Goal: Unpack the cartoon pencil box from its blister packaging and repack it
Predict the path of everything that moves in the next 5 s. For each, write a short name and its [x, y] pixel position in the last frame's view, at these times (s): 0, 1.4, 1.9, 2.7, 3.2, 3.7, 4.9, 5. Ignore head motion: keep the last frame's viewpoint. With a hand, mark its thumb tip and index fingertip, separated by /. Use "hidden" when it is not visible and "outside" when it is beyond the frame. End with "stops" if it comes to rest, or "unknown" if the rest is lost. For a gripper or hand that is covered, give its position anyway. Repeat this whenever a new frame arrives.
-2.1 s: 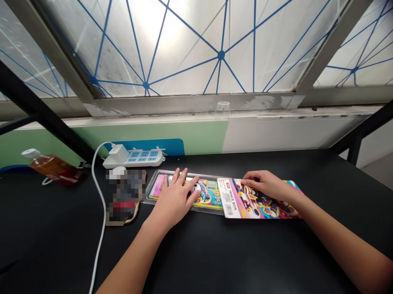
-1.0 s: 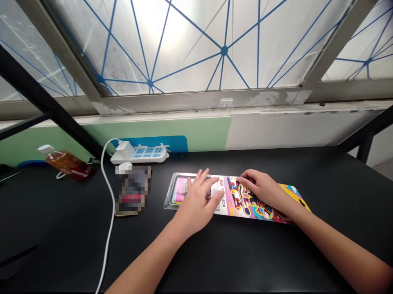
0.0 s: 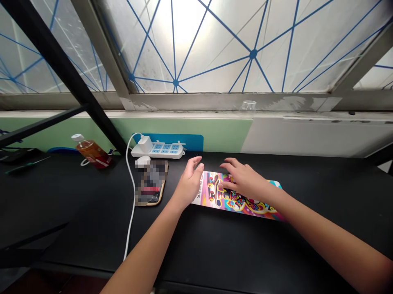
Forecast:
colorful cartoon pencil box: hidden [230, 200] [229, 193] [225, 194] hidden hidden [231, 193] [231, 191]
printed cardboard backing card: [236, 194] [231, 220] [230, 211] [232, 185] [220, 187] [228, 186] [235, 202] [234, 194]
clear plastic blister tray: hidden [230, 202] [230, 195] [226, 196] hidden hidden [233, 196] [233, 194]
left hand: [201, 165]/[202, 159] [197, 210]/[191, 185] [207, 200]/[207, 175] [206, 191]/[211, 184] [220, 205]/[208, 175] [207, 189]/[204, 167] [211, 205]/[208, 179] [211, 203]/[209, 177]
right hand: [220, 181]/[220, 169] [268, 233]/[269, 215] [247, 213]/[240, 179] [246, 198]/[233, 188] [229, 194]/[230, 172] [228, 190]/[231, 177] [237, 199]/[236, 183] [239, 198]/[239, 179]

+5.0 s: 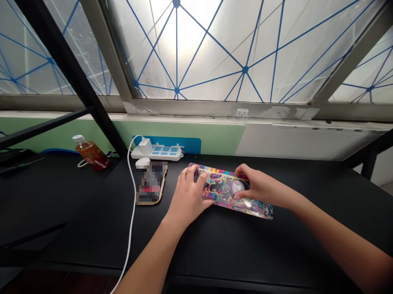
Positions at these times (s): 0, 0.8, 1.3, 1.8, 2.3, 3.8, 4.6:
colorful cartoon pencil box: [228, 189] [212, 186] [203, 184] [191, 179] [215, 181] [222, 176] [226, 213]
printed cardboard backing card: [231, 194] [227, 186] [250, 187] [259, 188] [304, 197] [217, 191] [217, 191]
clear plastic blister tray: [230, 192] [211, 187] [201, 184] [187, 181] [219, 182] hidden [222, 176]
left hand: [210, 201]/[209, 176] [209, 199]/[201, 171] [205, 197]/[200, 174] [228, 181]/[217, 165] [218, 177]/[209, 165] [215, 174]/[209, 164] [199, 229]/[198, 198]
right hand: [235, 196]/[235, 179] [217, 211]/[210, 190] [259, 214]/[248, 196] [224, 204]/[215, 182] [292, 198]/[273, 182] [234, 179]/[236, 171] [259, 233]/[251, 219]

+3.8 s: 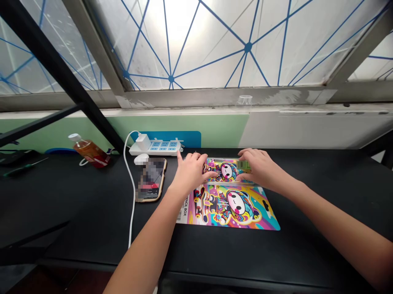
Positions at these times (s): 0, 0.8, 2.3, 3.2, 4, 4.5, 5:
colorful cartoon pencil box: [222, 170] [226, 209] [230, 215] [215, 206] [225, 211] [223, 207] [222, 167]
left hand: [214, 169]/[208, 159] [198, 226]/[196, 194] [195, 215]/[190, 193] [196, 222]/[184, 187] [163, 227]/[175, 197] [185, 222]/[172, 193] [205, 171]/[194, 156]
right hand: [235, 173]/[237, 164] [261, 229]/[252, 216] [255, 205]/[257, 199] [226, 218]/[226, 215] [271, 220]/[264, 203] [260, 224]/[263, 203] [249, 180]/[249, 167]

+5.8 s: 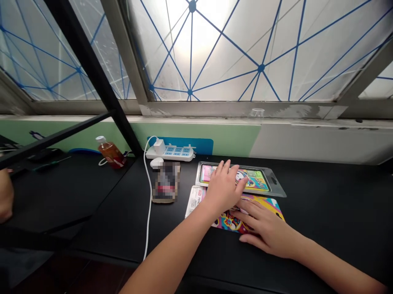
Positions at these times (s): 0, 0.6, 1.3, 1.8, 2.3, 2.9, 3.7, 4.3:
colorful cartoon pencil box: [236, 178] [233, 178] [233, 175] [221, 179] [217, 179] [218, 184] [220, 188] [237, 197]
printed cardboard backing card: [235, 211] [237, 214] [237, 217] [254, 232] [277, 202] [298, 204] [296, 205] [291, 208]
clear plastic blister tray: [239, 180] [237, 180] [237, 176] [225, 181] [219, 180] [221, 186] [222, 190] [235, 199]
left hand: [245, 181]/[237, 168] [235, 189]/[228, 174] [250, 190]/[238, 172] [233, 193]/[228, 177] [235, 187]/[224, 179] [240, 189]/[236, 176] [245, 191]/[238, 175] [220, 159]/[223, 163]
right hand: [243, 235]/[231, 213] [246, 235]/[232, 214] [247, 214]/[248, 201] [267, 214]/[275, 214] [265, 182]/[266, 182] [272, 184]/[273, 188] [272, 181]/[274, 185] [270, 187]/[269, 190]

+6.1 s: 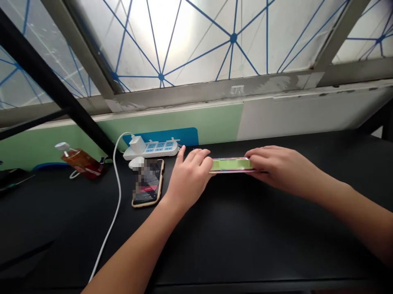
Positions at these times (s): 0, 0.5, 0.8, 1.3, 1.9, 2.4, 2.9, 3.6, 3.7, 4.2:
colorful cartoon pencil box: [228, 165] [225, 174] [228, 170] [229, 170] [217, 175] [207, 179] [222, 175] [210, 171] [210, 171] [216, 169]
printed cardboard backing card: [230, 171] [222, 192] [225, 156] [232, 164] [225, 175] [248, 172] [275, 174] [277, 169] [292, 171] [285, 237]
clear plastic blister tray: [228, 163] [224, 176] [228, 172] [230, 170] [216, 176] [205, 180] [222, 177] [210, 173] [211, 174] [221, 170]
left hand: [213, 170]/[212, 170] [221, 186]/[212, 163] [226, 189]/[221, 156] [216, 176]/[215, 160] [226, 191]/[219, 168] [230, 196]/[212, 161] [227, 189]/[212, 162] [221, 179]/[220, 164] [220, 178]/[220, 165] [213, 163]/[217, 159]
right hand: [249, 172]/[252, 172] [245, 191]/[246, 193] [243, 173]/[240, 149] [240, 175]/[237, 166] [229, 194]/[219, 173] [254, 177]/[252, 175] [253, 186]/[247, 174] [251, 178]/[234, 164] [265, 177]/[245, 164] [240, 240]/[214, 221]

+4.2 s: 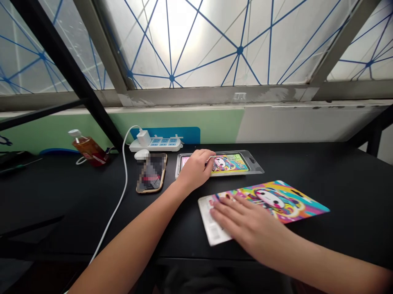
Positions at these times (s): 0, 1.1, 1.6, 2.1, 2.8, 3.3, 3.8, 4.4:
colorful cartoon pencil box: [215, 164] [215, 165] [216, 165] [214, 163] [224, 193] [229, 194] [240, 203] [234, 197]
printed cardboard backing card: [263, 209] [221, 191] [221, 187] stops
left hand: [212, 159]/[216, 156] [215, 176]/[210, 160] [210, 167]/[209, 160] [207, 164]/[202, 149] [197, 208]/[195, 187] [199, 211]/[189, 178] [203, 216]/[186, 177] [199, 203]/[196, 194]
right hand: [230, 224]/[209, 207] [195, 206]/[189, 196] [226, 163]/[228, 160] [226, 169]/[231, 156] [260, 209]/[248, 198] [264, 203]/[257, 186] [273, 177]/[266, 169] [265, 188]/[262, 178]

